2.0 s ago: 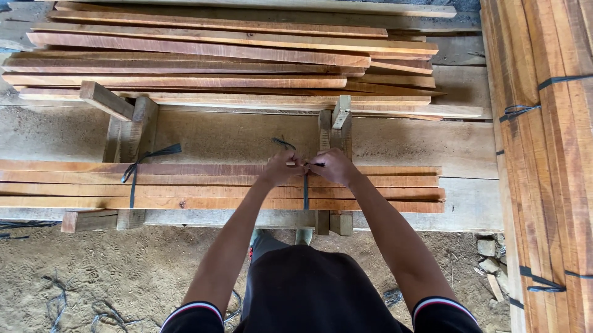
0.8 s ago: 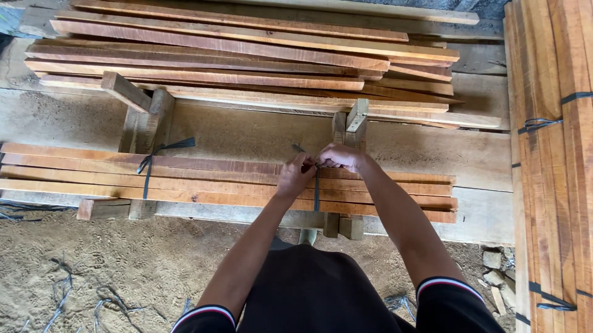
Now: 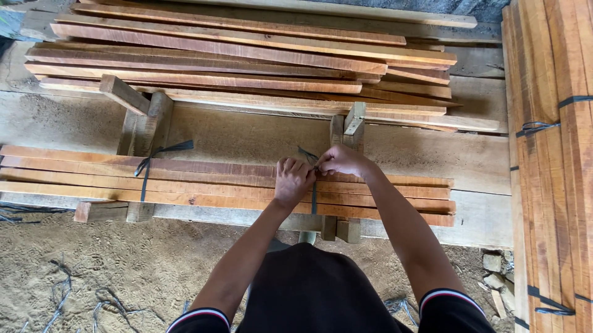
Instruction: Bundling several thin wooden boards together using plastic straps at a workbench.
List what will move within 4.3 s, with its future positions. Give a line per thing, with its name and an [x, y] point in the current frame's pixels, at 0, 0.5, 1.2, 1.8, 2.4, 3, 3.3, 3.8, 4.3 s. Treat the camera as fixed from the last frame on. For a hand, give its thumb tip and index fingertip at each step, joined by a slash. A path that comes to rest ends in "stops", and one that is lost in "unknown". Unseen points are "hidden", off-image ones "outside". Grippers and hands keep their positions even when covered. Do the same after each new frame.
bundle of thin wooden boards: [228, 185] [228, 185] [228, 185] [228, 185] [228, 185] [228, 185] [229, 186] [228, 186] [213, 187]
black plastic strap: [314, 183] [316, 179] [313, 179] [314, 181] [315, 194] [316, 207] [320, 213] [305, 193] [289, 171]
left hand: [313, 168]/[308, 170] [313, 174]/[309, 176] [319, 170]/[313, 171] [316, 173]/[312, 181] [319, 175]/[314, 183] [319, 191]/[315, 186] [274, 190]/[279, 172] [225, 176]/[216, 168] [191, 195]/[191, 171]
right hand: [321, 169]/[319, 169] [325, 162]/[326, 161] [323, 158]/[322, 152] [318, 139]/[317, 146] [299, 148]/[309, 150] [303, 145]/[310, 150] [311, 152]/[317, 151] [299, 173]/[305, 175] [281, 195]/[294, 175]

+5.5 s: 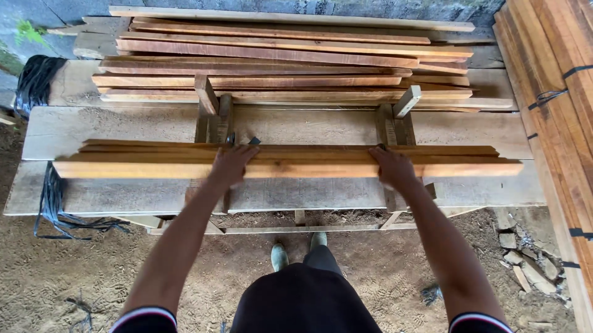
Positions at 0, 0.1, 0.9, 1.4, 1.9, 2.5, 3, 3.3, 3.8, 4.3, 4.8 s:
bundle of thin wooden boards: [289, 161] [289, 153] [294, 146] [292, 144] [296, 147] [291, 147] [292, 146] [301, 147] [302, 147] [297, 147] [281, 150]
black plastic strap: [382, 147] [382, 147] [388, 143] [392, 141] [395, 141] hidden hidden hidden hidden [387, 165] [382, 150]
left hand: [241, 170]/[258, 147] [235, 161]/[252, 143] [251, 154]/[239, 130] [304, 148]/[284, 133] [303, 150]/[283, 133] [347, 156]/[339, 135] [401, 158]/[397, 135] [410, 156]/[403, 135] [412, 156]/[404, 137] [392, 157]/[394, 136] [288, 160]/[283, 138]
right hand: [380, 170]/[369, 152] [383, 161]/[372, 147] [363, 160]/[377, 132] [323, 152]/[342, 136] [325, 154]/[344, 138] [358, 154]/[360, 132] [460, 159]/[466, 136] [467, 156]/[474, 137] [456, 154]/[463, 138] [455, 155]/[464, 137] [420, 159]/[432, 139]

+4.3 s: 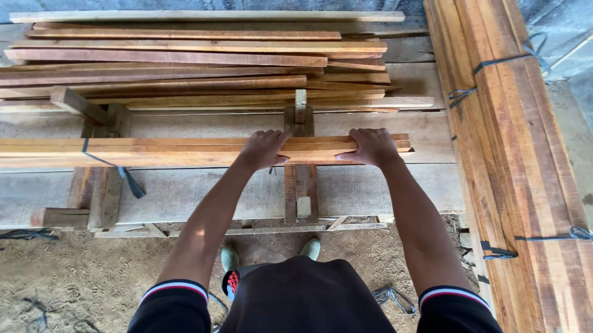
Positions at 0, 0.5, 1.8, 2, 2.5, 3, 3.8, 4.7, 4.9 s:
bundle of thin wooden boards: [176, 152] [164, 154] [166, 152] [167, 153] [155, 155] [137, 158] [108, 160] [82, 160] [90, 157]
black plastic strap: [271, 169] [266, 154] [254, 146] [253, 147] [236, 148] [177, 156] [123, 157] [89, 158] [98, 154]
left hand: [283, 160]/[282, 138] [173, 164]/[161, 142] [173, 163]/[162, 140] [172, 164]/[161, 141] [108, 163]/[97, 141] [16, 165]/[8, 144] [34, 165]/[17, 141] outside outside
right hand: [341, 159]/[353, 139] [305, 163]/[317, 141] [194, 161]/[215, 143] [194, 163]/[211, 145] [189, 163]/[209, 145] [73, 167]/[96, 146] [75, 165]/[84, 148] [68, 166]/[86, 148] [59, 163]/[83, 146]

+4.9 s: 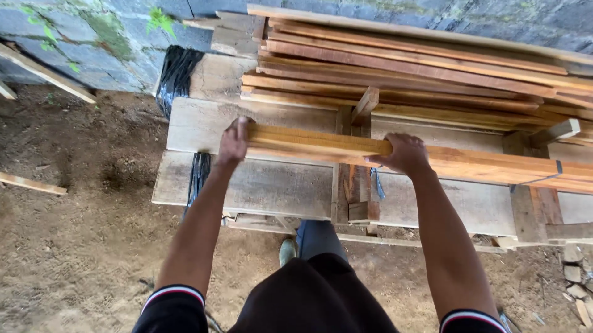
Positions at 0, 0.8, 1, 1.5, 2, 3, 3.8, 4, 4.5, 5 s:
bundle of thin wooden boards: [461, 164] [448, 166] [447, 165] [447, 167] [457, 168] [454, 168] [449, 164] [450, 164] [451, 176] [457, 176]
black plastic strap: [557, 169] [549, 172] [549, 171] [548, 173] [562, 174] [579, 178] [561, 172] [561, 172] [559, 184] [564, 177]
left hand: [252, 126]/[246, 122] [236, 132]/[241, 130] [233, 132]/[238, 131] [235, 128]/[238, 126] [263, 125]/[260, 120] [408, 171]/[400, 147] [420, 170]/[425, 146] [421, 171]/[425, 147] [420, 181]/[423, 160] [429, 182]/[429, 152]
right hand: [368, 161]/[385, 147] [297, 159]/[304, 134] [298, 158]/[303, 134] [300, 156]/[304, 135] [301, 153]/[302, 131] [447, 178]/[451, 157] [490, 180]/[499, 162] [492, 181]/[499, 163] [494, 190]/[501, 176] [498, 187]/[507, 161]

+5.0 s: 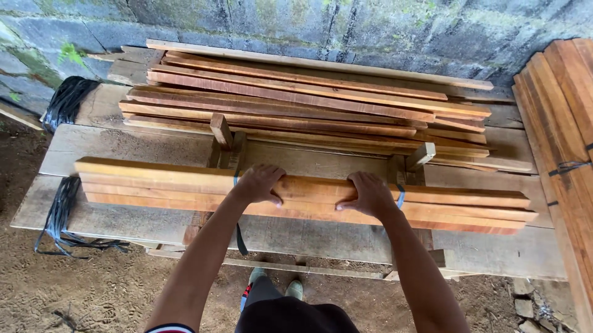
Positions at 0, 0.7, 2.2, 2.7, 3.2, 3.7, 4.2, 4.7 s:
bundle of thin wooden boards: [304, 197] [302, 184] [301, 193] [309, 173] [306, 172] [306, 171] [307, 170] [302, 167]
black plastic strap: [401, 197] [393, 190] [392, 191] [399, 188] [405, 185] [412, 173] [414, 173] [402, 178]
left hand: [279, 203]/[281, 173] [317, 187]/[319, 166] [247, 203]/[268, 178] [260, 183]/[268, 146] [294, 184]/[303, 154] [258, 176]/[266, 154] [264, 171]/[270, 152] [282, 177]/[288, 155]
right hand: [341, 208]/[351, 181] [324, 184]/[328, 168] [382, 221]/[369, 190] [382, 193]/[386, 167] [325, 182]/[324, 158] [371, 192]/[373, 168] [371, 189]/[375, 167] [341, 182]/[341, 161]

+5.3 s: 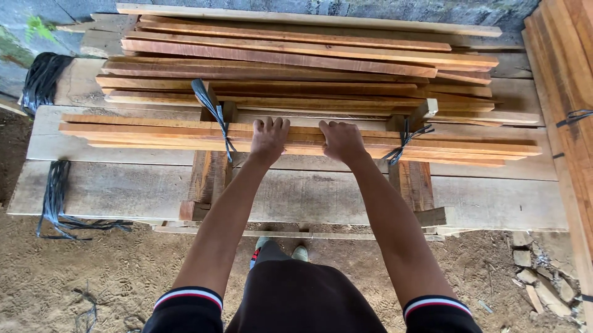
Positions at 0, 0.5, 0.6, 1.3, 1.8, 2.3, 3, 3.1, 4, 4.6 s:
bundle of thin wooden boards: [300, 139] [298, 142] [299, 142] [300, 166] [296, 167] [299, 153] [296, 147] [302, 144] stops
black plastic strap: [403, 142] [405, 146] [406, 144] [407, 167] [406, 165] [390, 153] [388, 148] [392, 144] [388, 140] [389, 132]
left hand: [278, 151]/[283, 128] [269, 154]/[267, 129] [269, 154]/[268, 128] [268, 176]/[267, 152] [267, 177]/[265, 149] [274, 167]/[262, 140] [276, 163]/[264, 135] [276, 162]/[264, 134] [274, 153]/[264, 136] [295, 167]/[294, 168]
right hand: [330, 146]/[326, 132] [339, 158]/[350, 139] [339, 158]/[350, 140] [340, 180]/[350, 160] [333, 175]/[350, 152] [333, 170]/[350, 141] [335, 170]/[343, 134] [337, 169]/[339, 132] [332, 155]/[337, 128] [337, 130]/[345, 129]

